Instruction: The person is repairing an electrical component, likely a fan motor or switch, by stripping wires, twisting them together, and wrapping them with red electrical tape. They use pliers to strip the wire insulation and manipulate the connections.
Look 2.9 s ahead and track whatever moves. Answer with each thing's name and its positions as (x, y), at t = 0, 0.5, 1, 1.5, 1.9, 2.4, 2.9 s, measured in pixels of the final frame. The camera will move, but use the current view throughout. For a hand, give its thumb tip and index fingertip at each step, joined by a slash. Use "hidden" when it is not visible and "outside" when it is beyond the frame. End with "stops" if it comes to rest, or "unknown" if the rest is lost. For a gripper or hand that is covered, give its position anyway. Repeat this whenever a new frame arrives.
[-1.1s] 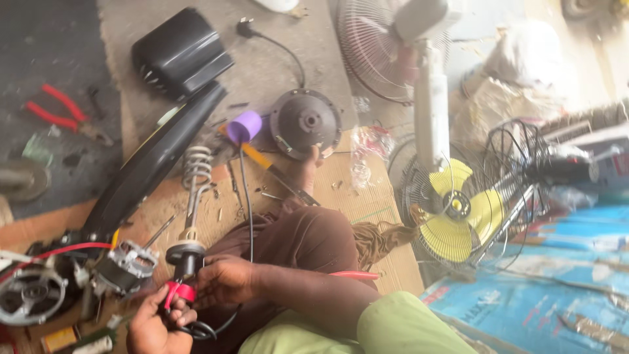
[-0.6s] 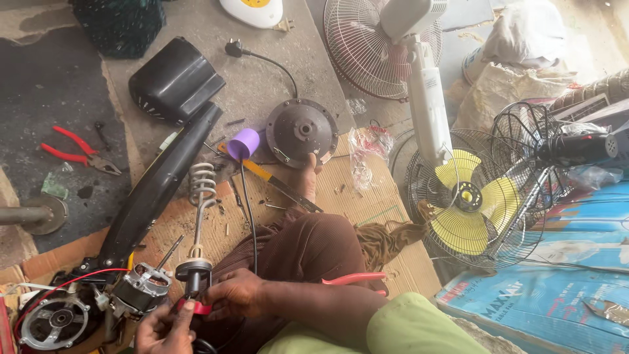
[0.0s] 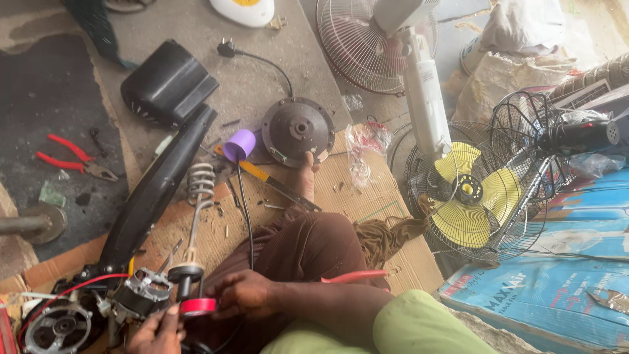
red electrical tape roll: (199, 306) (196, 312) (184, 301) (185, 291) (190, 295) (182, 286) (201, 294)
coiled immersion heater with black handle and cord: (193, 234) (195, 238) (198, 228) (198, 221) (204, 222) (208, 224) (209, 225)
left hand: (175, 296)/(180, 300) (183, 303)/(181, 302) (192, 308)/(188, 299) (196, 308)/(195, 308) (188, 305)/(188, 303) (196, 297)/(202, 305) (193, 281)/(199, 293)
right hand: (210, 300)/(200, 293) (196, 326)/(198, 305) (168, 282)/(178, 277) (203, 256)/(208, 266) (197, 271)/(198, 267) (205, 276)/(198, 272) (209, 273)/(204, 274)

